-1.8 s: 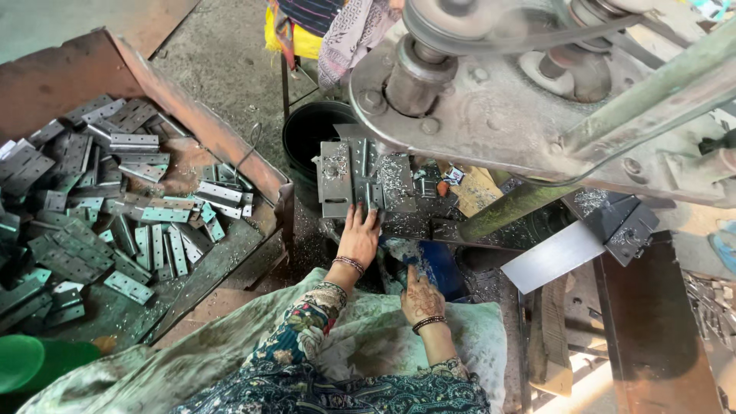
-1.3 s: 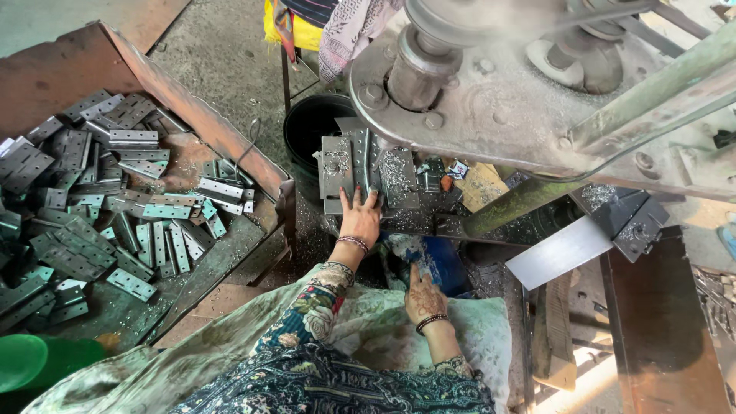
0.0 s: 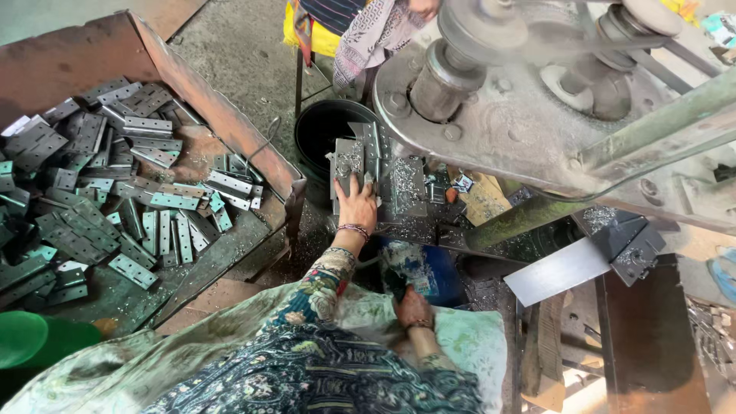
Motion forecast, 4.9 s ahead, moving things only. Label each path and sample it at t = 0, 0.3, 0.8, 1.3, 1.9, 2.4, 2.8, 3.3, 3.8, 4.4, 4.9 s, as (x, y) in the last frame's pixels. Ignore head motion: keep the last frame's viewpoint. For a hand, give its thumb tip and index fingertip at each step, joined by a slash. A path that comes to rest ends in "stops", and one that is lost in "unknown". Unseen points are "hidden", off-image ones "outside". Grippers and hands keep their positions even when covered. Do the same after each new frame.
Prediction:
steel hinge with holes: (371, 170) (368, 163) (373, 163) (375, 157) (375, 154) (372, 162) (370, 205) (397, 213) (375, 202) (372, 189) (371, 188)
drill press lever with dark grip: (396, 283) (398, 276) (394, 281) (397, 277) (394, 281) (399, 270) (397, 276) (397, 264) (397, 273) (396, 282) (389, 285)
left hand: (370, 204)/(371, 190) (371, 196)/(371, 182) (371, 194)/(373, 177) (370, 182)/(371, 168) (371, 178)/(370, 165) (368, 191)/(370, 174) (360, 234)/(364, 219) (365, 216)/(371, 206) (368, 222)/(364, 204) (374, 214)/(366, 211) (378, 214)/(368, 212)
right hand: (394, 298)/(407, 291) (397, 294)/(408, 280) (392, 295)/(407, 286) (394, 293)/(405, 283) (390, 293)/(407, 279) (398, 287)/(410, 277) (393, 291)/(409, 281) (402, 228)/(408, 220) (378, 235)/(378, 215) (392, 297)/(407, 277) (384, 299)/(401, 278)

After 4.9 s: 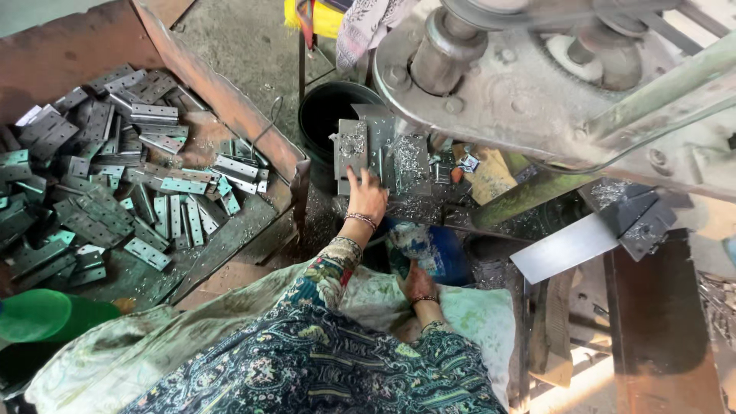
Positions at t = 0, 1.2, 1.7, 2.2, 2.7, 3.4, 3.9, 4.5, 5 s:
steel hinge with holes: (381, 166) (382, 148) (383, 144) (382, 146) (381, 145) (381, 142) (383, 131) (374, 128) (374, 128)
drill press lever with dark grip: (400, 263) (405, 259) (405, 259) (409, 245) (406, 256) (403, 260) (405, 261) (414, 243) (420, 245)
left hand: (387, 192)/(377, 190) (376, 178)/(372, 173) (381, 175)/(372, 171) (379, 186)/(365, 188) (384, 177)/(376, 165) (381, 186)/(369, 181) (382, 171)/(379, 164) (263, 170)/(259, 157) (210, 229)/(191, 218)
right hand: (396, 277)/(412, 256) (401, 274)/(413, 260) (402, 274)/(417, 259) (410, 263)/(424, 251) (406, 272)/(419, 259) (396, 276)/(412, 256) (404, 272)/(418, 253) (415, 261)/(430, 245) (421, 262)/(434, 245)

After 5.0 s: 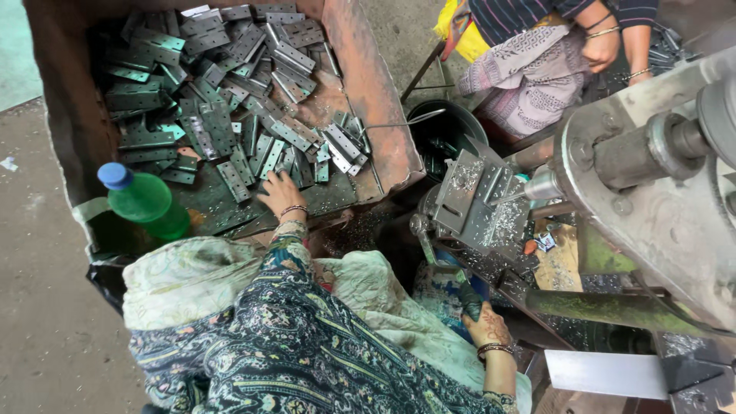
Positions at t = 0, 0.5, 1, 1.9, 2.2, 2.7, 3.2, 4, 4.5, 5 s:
steel hinge with holes: (284, 164) (271, 160) (380, 173) (475, 211) (476, 211) (477, 208) (480, 200) (481, 198) stops
drill press lever with dark grip: (470, 301) (463, 300) (457, 299) (446, 305) (449, 303) (437, 301) (446, 305) (440, 305) (445, 304) (449, 301)
left hand: (290, 188)/(280, 171) (278, 175)/(265, 161) (373, 177)/(356, 154) (472, 240)/(473, 228) (471, 245)/(471, 231) (461, 238)/(466, 222) (469, 225)/(462, 217) (464, 225)/(459, 218) (468, 217)/(464, 210) (467, 225)/(458, 215)
right hand: (463, 317)/(481, 306) (456, 315)/(475, 308) (447, 311)/(465, 305) (439, 318)/(458, 307) (441, 314)/(457, 307) (428, 311)/(445, 305) (437, 318)/(459, 309) (432, 315)/(448, 308) (436, 316)/(455, 308) (441, 315)/(450, 307)

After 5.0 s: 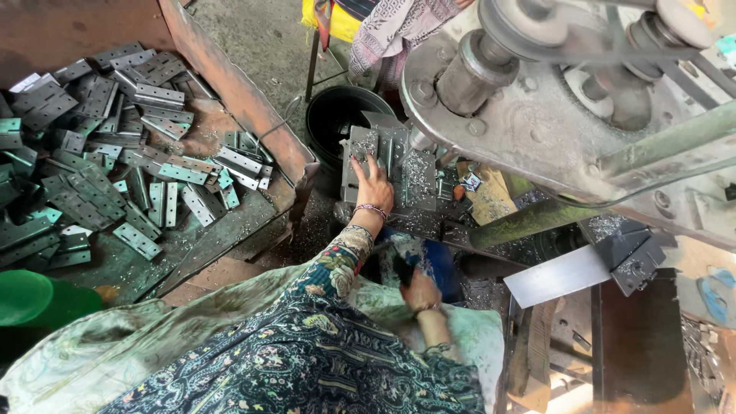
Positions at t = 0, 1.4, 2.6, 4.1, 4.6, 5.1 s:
steel hinge with holes: (388, 158) (388, 164) (411, 187) (388, 164) (389, 156) (391, 150)
left hand: (387, 192)/(378, 187) (383, 197)/(380, 189) (379, 191)/(382, 175) (385, 195)/(383, 184) (387, 178)/(382, 172) (386, 184)/(383, 177)
right hand: (401, 284)/(408, 273) (403, 279)/(416, 270) (428, 202)/(436, 193) (392, 292)/(406, 274) (397, 290)/(411, 271) (404, 287)/(421, 265)

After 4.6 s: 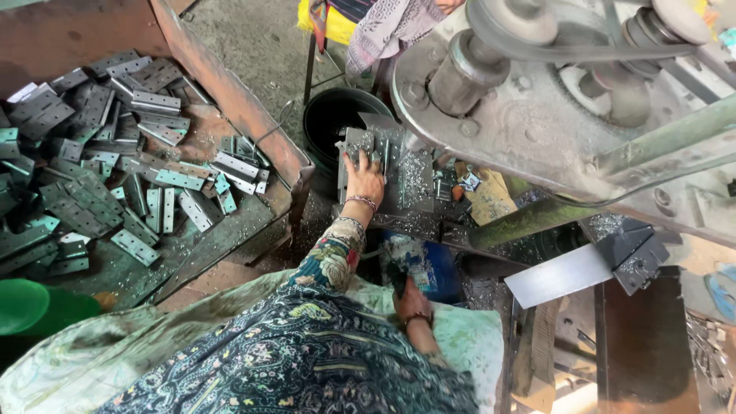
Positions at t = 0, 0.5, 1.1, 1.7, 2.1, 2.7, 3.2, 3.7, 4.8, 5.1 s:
steel hinge with holes: (384, 158) (386, 152) (387, 142) stops
steel hinge with holes: (168, 209) (168, 209) (168, 209) (170, 201) (161, 205) (270, 174) (388, 191) (383, 177) (388, 171) (388, 171)
drill press lever with dark grip: (397, 277) (405, 269) (409, 267) (419, 264) (421, 266) (406, 264) (400, 264) (403, 267) (405, 262) (407, 262)
left hand: (383, 179)/(379, 174) (382, 186)/(379, 178) (309, 186)/(304, 168) (189, 213)/(174, 203) (183, 218)/(170, 206) (274, 183)/(261, 176) (388, 223)/(390, 208) (389, 206)/(385, 192) stops
right hand: (396, 292)/(410, 273) (403, 289)/(419, 266) (408, 288)/(424, 267) (422, 283)/(434, 262) (423, 284)/(434, 265) (407, 283)/(421, 265) (402, 282)/(414, 267) (403, 290)/(416, 268) (407, 283)/(420, 264) (407, 283)/(420, 267)

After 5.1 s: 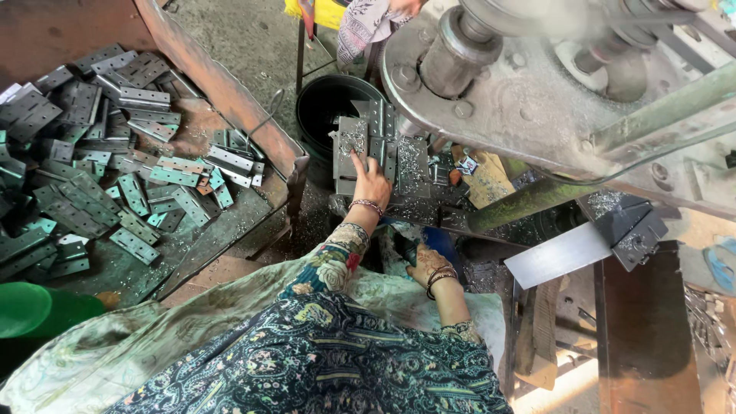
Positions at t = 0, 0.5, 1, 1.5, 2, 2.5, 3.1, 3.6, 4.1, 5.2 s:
steel hinge with holes: (383, 158) (381, 154) (378, 154) (379, 144) (380, 144) (380, 136) (382, 137) (381, 136) (379, 180) (380, 183)
drill press lever with dark grip: (406, 248) (401, 260) (405, 249) (401, 258) (398, 264) (401, 261) (403, 261) (401, 259) (402, 252) hidden
left hand: (386, 187)/(378, 184) (386, 186)/(378, 183) (387, 185)/(380, 181) (380, 181)/(377, 173) (381, 173)/(373, 166) (379, 170)/(375, 161) (377, 170)/(374, 164) (377, 164)/(374, 153) (373, 212)/(373, 194) (375, 196)/(374, 179)
right hand: (407, 269)/(420, 252) (401, 280)/(415, 259) (406, 270)/(415, 255) (400, 275)/(414, 251) (395, 279)/(410, 259) (400, 275)/(413, 257) (401, 276)/(412, 265) (399, 273)/(409, 258) (399, 269)/(414, 257) (390, 215)/(381, 192)

